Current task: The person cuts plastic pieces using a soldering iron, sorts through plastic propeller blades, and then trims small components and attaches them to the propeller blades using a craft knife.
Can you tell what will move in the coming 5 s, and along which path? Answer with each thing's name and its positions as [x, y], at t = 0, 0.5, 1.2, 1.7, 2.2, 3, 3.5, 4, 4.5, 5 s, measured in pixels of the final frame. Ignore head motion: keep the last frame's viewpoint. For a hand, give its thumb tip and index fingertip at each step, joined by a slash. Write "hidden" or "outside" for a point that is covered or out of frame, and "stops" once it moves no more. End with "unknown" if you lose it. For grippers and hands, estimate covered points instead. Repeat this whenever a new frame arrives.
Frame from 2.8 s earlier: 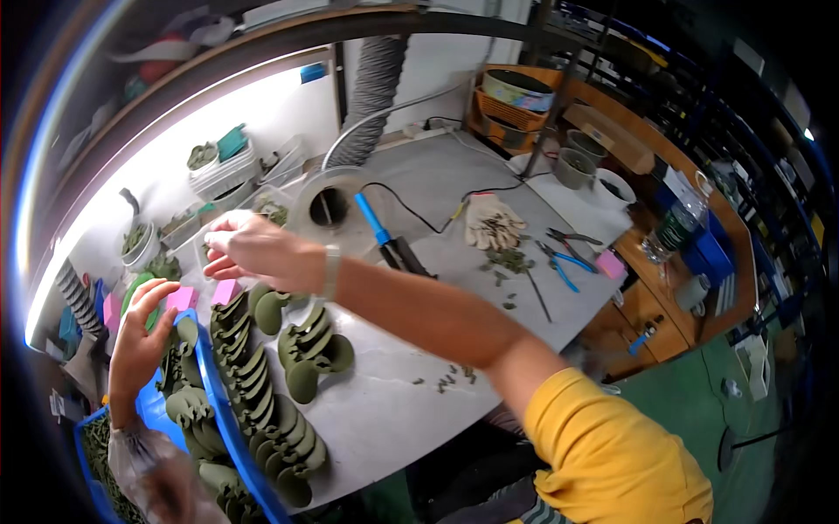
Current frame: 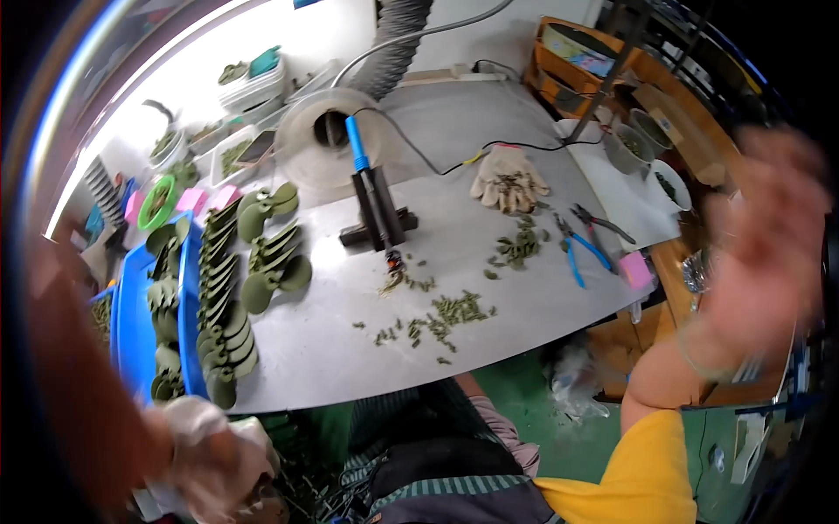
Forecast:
soldering iron with blue handle: [363, 170] [357, 177] [359, 170] [405, 144] [425, 155] [429, 200] [428, 197] [425, 196] [420, 190] [416, 195]
thin metal knife blade: hidden hidden [537, 253] [510, 281] [494, 243] [507, 231] [492, 233] [494, 232] [462, 285] [518, 230]
right hand: [752, 220]/[728, 185] [517, 228]/[506, 218] [537, 265]/[540, 252] [524, 295]/[518, 279] [512, 258]/[505, 242] [519, 243]/[517, 241] [498, 239]/[503, 246] [502, 240]/[508, 247] [483, 289]/[485, 283] [528, 245]/[533, 251]

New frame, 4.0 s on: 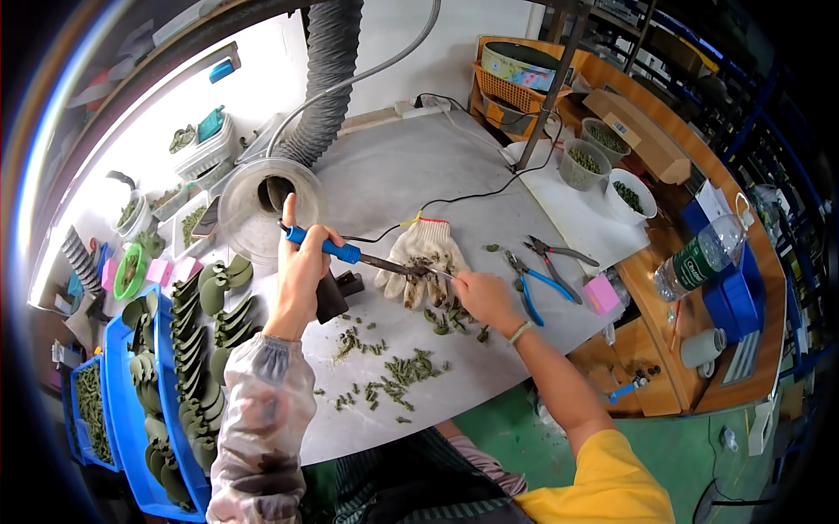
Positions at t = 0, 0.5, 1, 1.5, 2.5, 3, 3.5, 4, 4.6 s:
thin metal knife blade: [443, 275] [415, 337] [465, 272] [456, 274] [438, 279] stops
left hand: [322, 232]/[291, 202] [319, 227]/[293, 193] [312, 233]/[294, 201] [313, 247]/[289, 212] [304, 247]/[275, 230] [305, 242]/[279, 222] [316, 243]/[286, 212] [320, 244]/[291, 210] [326, 241]/[297, 206]
right hand: [451, 283]/[460, 288] [434, 341]/[436, 334] [477, 287]/[484, 290] [461, 280]/[467, 286] [446, 291]/[456, 296] stops

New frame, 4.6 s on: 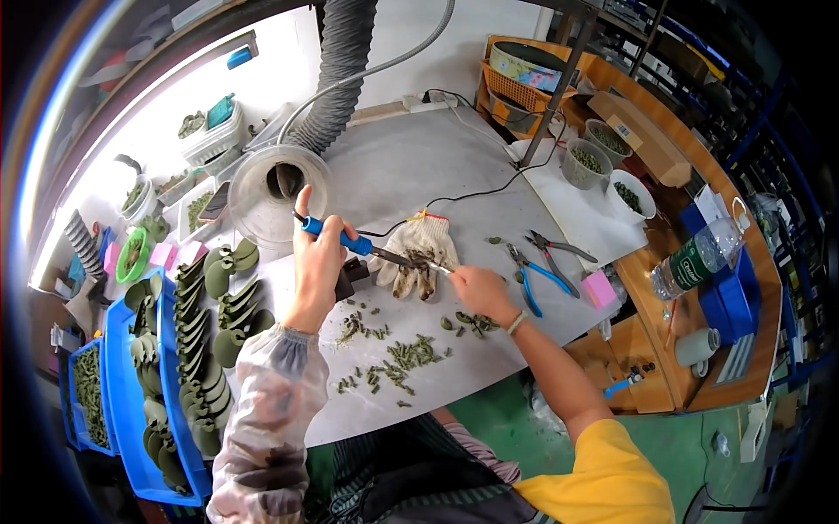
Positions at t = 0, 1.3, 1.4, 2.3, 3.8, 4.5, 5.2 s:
left hand: [339, 225]/[311, 190] [335, 222]/[313, 187] [333, 222]/[313, 188] [336, 228]/[315, 192] [335, 227]/[298, 193] [334, 221]/[298, 189] [324, 215]/[290, 195]

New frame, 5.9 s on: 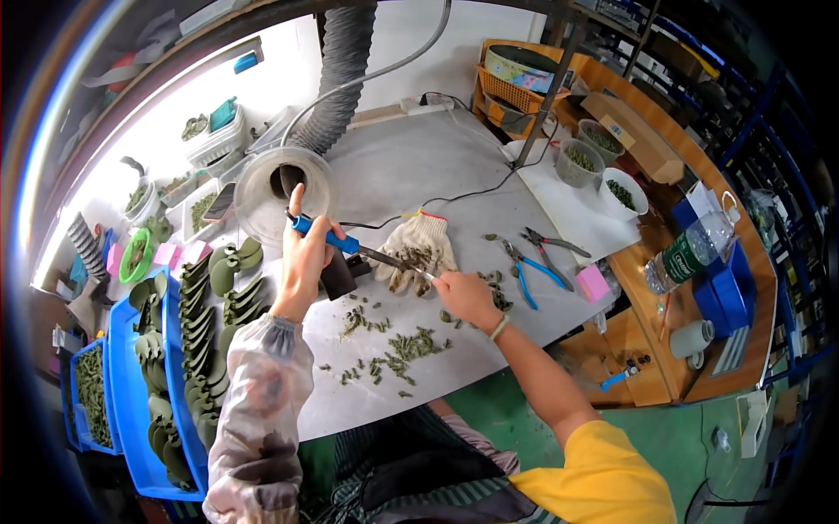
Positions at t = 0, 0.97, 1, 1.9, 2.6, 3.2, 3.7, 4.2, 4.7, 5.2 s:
thin metal knife blade: [426, 275] [422, 269] [418, 273] [426, 273] [440, 256] [436, 260] [433, 261] [436, 261] [437, 264] [432, 269]
right hand: [437, 280]/[446, 288] [431, 275]/[439, 283] [432, 276]/[441, 284] [435, 278]/[445, 287] [447, 262]/[456, 266] [444, 267]/[452, 272] [441, 267]/[449, 271] [442, 266]/[451, 271] [446, 268]/[454, 275] [444, 271]/[452, 278]

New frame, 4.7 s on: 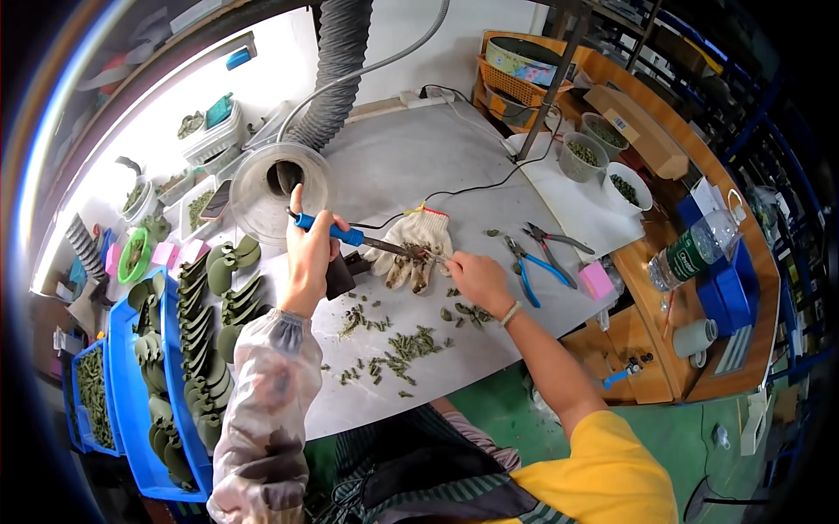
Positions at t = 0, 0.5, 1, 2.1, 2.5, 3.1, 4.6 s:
soldering iron with blue handle: [361, 238] [365, 241] hidden [367, 240] [366, 240] [372, 238] [319, 224]
thin metal knife blade: [439, 261] [434, 266] [436, 266] [462, 259] [468, 259] [489, 255] [455, 328]
right hand: [448, 265]/[456, 272] [446, 268]/[454, 275] [446, 270]/[455, 277] [472, 264]/[482, 273] [487, 267]/[471, 256] [503, 267]/[505, 266] [305, 202]/[313, 193]

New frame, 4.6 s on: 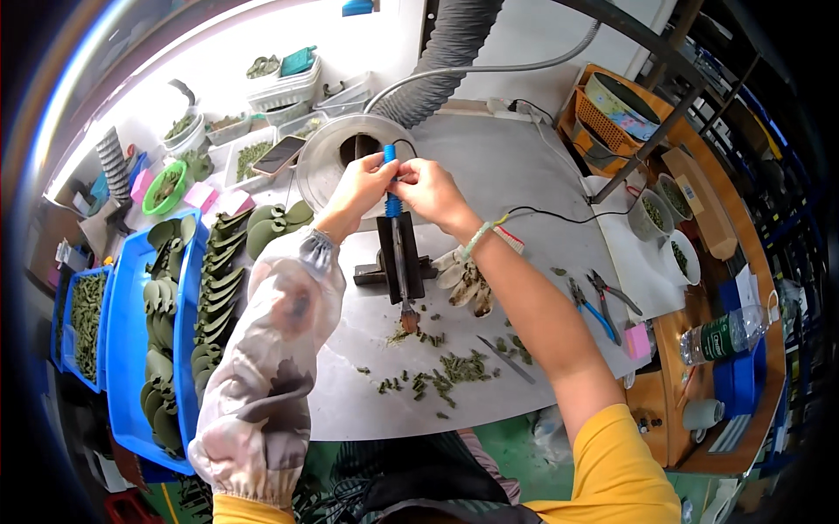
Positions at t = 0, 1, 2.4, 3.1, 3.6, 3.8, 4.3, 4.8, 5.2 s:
thin metal knife blade: [506, 360] [506, 360] [497, 353] [508, 343] [501, 345] [515, 355] [521, 360] hidden hidden
left hand: [395, 162]/[397, 160] [342, 512]/[342, 513] [332, 436]/[331, 412] [427, 404]/[423, 367] outside outside [321, 510]/[319, 511] [281, 337]/[260, 290] [276, 323]/[274, 321]
right hand: [383, 187]/[391, 180] [387, 182]/[394, 178] [515, 367]/[520, 358] [516, 352]/[516, 335] [516, 346]/[511, 334] [527, 353]/[523, 344] [529, 321]/[527, 313] [485, 352]/[484, 344] [481, 367]/[481, 359]

